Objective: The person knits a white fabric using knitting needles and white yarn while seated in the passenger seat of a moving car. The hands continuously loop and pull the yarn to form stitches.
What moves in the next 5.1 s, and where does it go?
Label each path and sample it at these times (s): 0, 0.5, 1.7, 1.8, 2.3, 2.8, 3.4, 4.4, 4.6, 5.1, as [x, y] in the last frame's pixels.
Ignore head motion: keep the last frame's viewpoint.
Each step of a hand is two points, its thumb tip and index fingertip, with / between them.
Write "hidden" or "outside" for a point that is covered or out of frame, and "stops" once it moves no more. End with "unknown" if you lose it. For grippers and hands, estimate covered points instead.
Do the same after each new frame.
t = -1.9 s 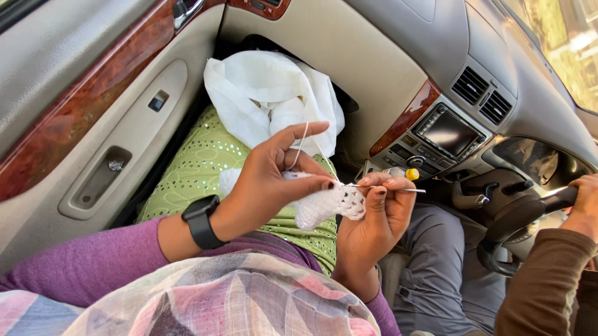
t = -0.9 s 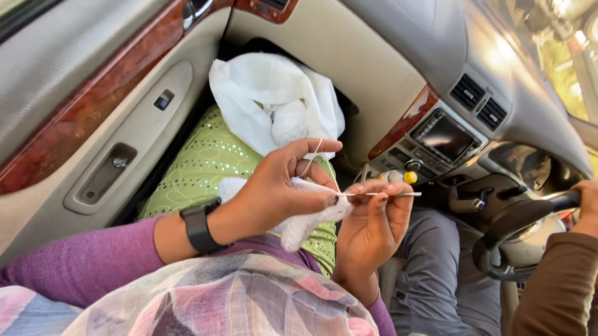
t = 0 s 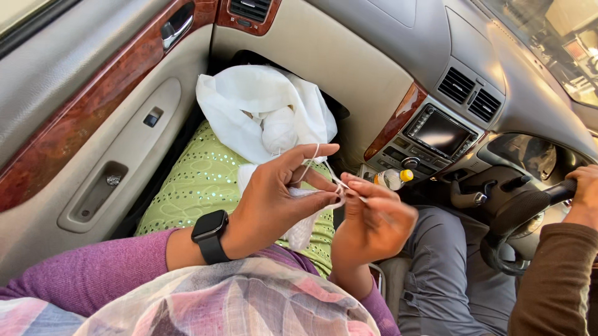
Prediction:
thin metal crochet hook: [360, 197] [390, 188] [401, 221] [397, 208] [385, 229] [418, 228] [352, 188] [398, 192] [397, 193] [348, 193]
white crocheted fabric piece: [299, 220] [310, 215] [315, 238] [311, 236] [311, 238] [321, 266] [300, 228] [298, 222] [299, 222] [294, 217]
left hand: [337, 195]/[336, 147] [331, 194]/[332, 152] [343, 210]/[332, 138] [343, 208]/[335, 137] [346, 214]/[347, 156] [364, 244]/[367, 170] [338, 191]/[341, 147] [333, 193]/[336, 154] [335, 193]/[338, 152] [333, 193]/[331, 133]
right hand: [353, 192]/[374, 206] [376, 190]/[398, 173] [388, 217]/[396, 216] [393, 210]/[399, 209] [367, 212]/[379, 222] [410, 229]/[417, 225] [344, 196]/[359, 214] [382, 193]/[403, 183] [380, 192]/[404, 184] [342, 198]/[351, 210]

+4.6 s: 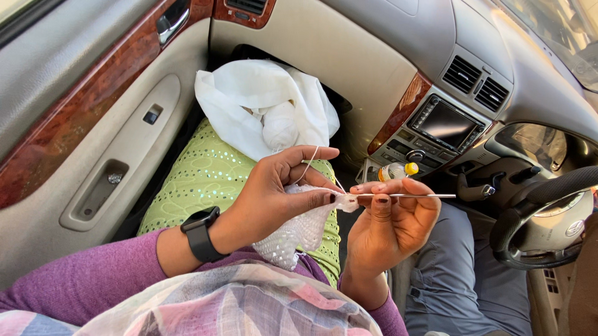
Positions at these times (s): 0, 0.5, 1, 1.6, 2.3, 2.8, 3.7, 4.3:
thin metal crochet hook: [400, 195] [349, 196] [348, 186] [356, 211] [388, 220] [407, 227] [417, 231] [434, 259]
white crocheted fabric piece: [299, 227] [293, 222] [293, 220] [298, 228] [309, 250] [323, 249] [313, 239] [321, 256]
left hand: [335, 197]/[337, 153] [332, 196]/[331, 134] [332, 191]/[331, 142] [339, 201]/[339, 155] [351, 211]/[356, 168] [363, 215]/[364, 160] [348, 205]/[358, 190] [366, 223]/[370, 214]
right hand: [382, 194]/[407, 186] [342, 201]/[352, 213] [344, 196]/[359, 208] [349, 200]/[358, 215] [376, 213]/[393, 222] [393, 216]/[408, 225] [408, 227]/[422, 227] [428, 258]/[442, 252]

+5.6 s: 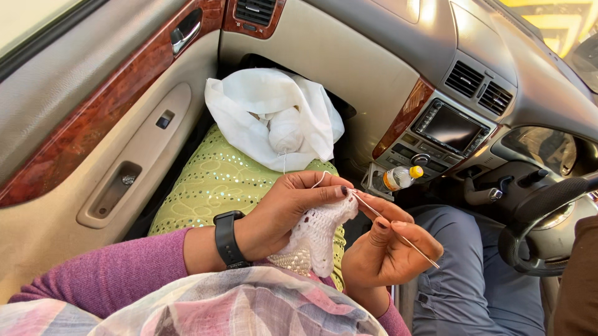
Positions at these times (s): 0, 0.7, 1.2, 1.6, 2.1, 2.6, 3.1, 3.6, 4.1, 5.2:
thin metal crochet hook: [394, 230] [390, 229] [393, 230] [399, 230] [397, 235] [392, 229] [386, 218] [367, 213] [377, 208] [421, 224]
white crocheted fabric piece: [316, 231] [315, 231] [313, 232] [317, 233] [316, 236] [315, 244] [312, 247] [305, 244] [326, 233] [333, 237]
left hand: [343, 194]/[350, 188] [342, 193]/[347, 188] [340, 193]/[345, 187] [345, 196]/[351, 190] [346, 196]/[351, 189] [357, 212]/[332, 127] [355, 213]/[335, 129] [349, 206]/[316, 130] [332, 210]/[341, 133] [349, 212]/[342, 147]
right hand: [385, 219]/[401, 226] [382, 220]/[397, 227] [383, 221]/[400, 226] [391, 221]/[404, 228] [389, 226]/[402, 233] [373, 214]/[388, 223] [369, 206]/[385, 215] [362, 205]/[366, 212] [373, 201]/[378, 209] [399, 223]/[418, 212]

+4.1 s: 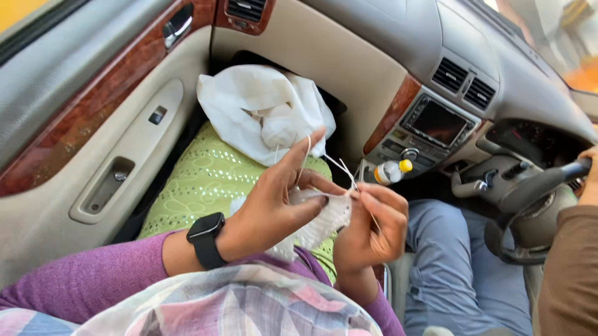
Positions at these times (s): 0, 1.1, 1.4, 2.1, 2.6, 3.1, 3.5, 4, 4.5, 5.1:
thin metal crochet hook: [363, 200] [404, 214] [416, 223] [404, 219] [387, 209] [364, 203] [384, 193] [384, 204] [359, 182] [395, 198]
white crocheted fabric piece: [314, 225] [320, 229] [325, 230] [321, 225] [310, 224] [313, 228] [307, 229] [303, 224] [309, 218] [314, 217]
left hand: [320, 203]/[326, 128] [335, 204]/[328, 142] [340, 208]/[335, 146] [338, 205]/[332, 142] [336, 195]/[331, 136] [340, 203]/[342, 153] [333, 199]/[333, 152] [336, 197]/[337, 148] [325, 195]/[327, 148] [328, 190]/[327, 146]
right hand: [359, 194]/[363, 201] [383, 213]/[401, 203] [399, 222]/[418, 209] [383, 215]/[399, 205] [368, 198]/[375, 206] [354, 202]/[365, 215] [382, 193]/[384, 193] [370, 202]/[384, 203] [363, 183]/[373, 193] [378, 198]/[393, 186]

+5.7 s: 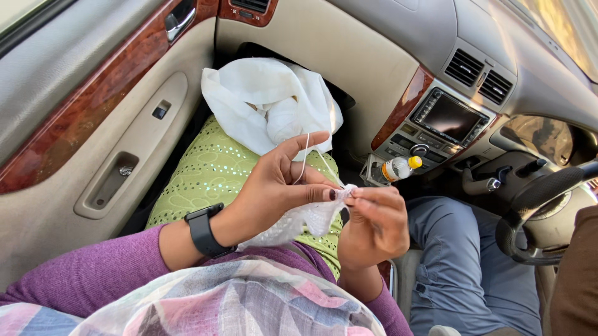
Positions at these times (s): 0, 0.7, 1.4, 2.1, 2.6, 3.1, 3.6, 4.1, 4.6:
thin metal crochet hook: [369, 207] [379, 198] [386, 191] [392, 187] [380, 211] [383, 185] [391, 193] [390, 204] [368, 183]
white crocheted fabric piece: [306, 217] [301, 221] [303, 222] [315, 216] [319, 210] [314, 214] [313, 224] [312, 223] [317, 208]
left hand: [332, 192]/[327, 138] [332, 192]/[330, 144] [337, 189]/[337, 148] [330, 184]/[327, 145] [333, 186]/[331, 136] [330, 184]/[324, 138] [337, 192]/[336, 149] [342, 193]/[343, 155] [328, 192]/[337, 143]
right hand: [348, 197]/[358, 208] [362, 193]/[373, 194] [384, 193]/[391, 192] [380, 189]/[391, 176] [366, 196]/[364, 194] [369, 186]/[379, 187] [380, 192]/[388, 193] [375, 198]/[389, 203] [365, 181]/[375, 193]

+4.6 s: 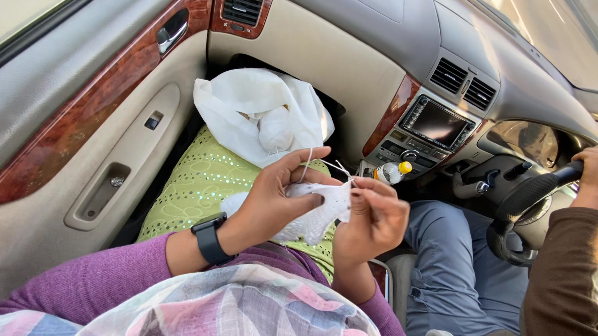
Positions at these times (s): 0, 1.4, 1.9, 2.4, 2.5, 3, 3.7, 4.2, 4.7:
thin metal crochet hook: [359, 189] [399, 200] [401, 213] [387, 202] [385, 199] [378, 199] [369, 189] [369, 186] [386, 198]
white crocheted fabric piece: [310, 215] [322, 224] [322, 224] [305, 224] [308, 218] [302, 226] [304, 224] [314, 212] [319, 214]
left hand: [321, 199]/[329, 151] [328, 195]/[331, 154] [332, 196]/[334, 152] [326, 191]/[320, 145] [328, 192]/[322, 144] [329, 200]/[326, 155] [327, 188]/[330, 162] [323, 188]/[321, 153] [327, 191]/[329, 158]
right hand: [356, 188]/[366, 200] [381, 200]/[389, 194] [379, 207]/[388, 203] [374, 201]/[383, 200] [371, 200]/[382, 198] [366, 199]/[376, 198] [368, 189]/[371, 190] [361, 186]/[369, 185] [372, 198]/[387, 190]

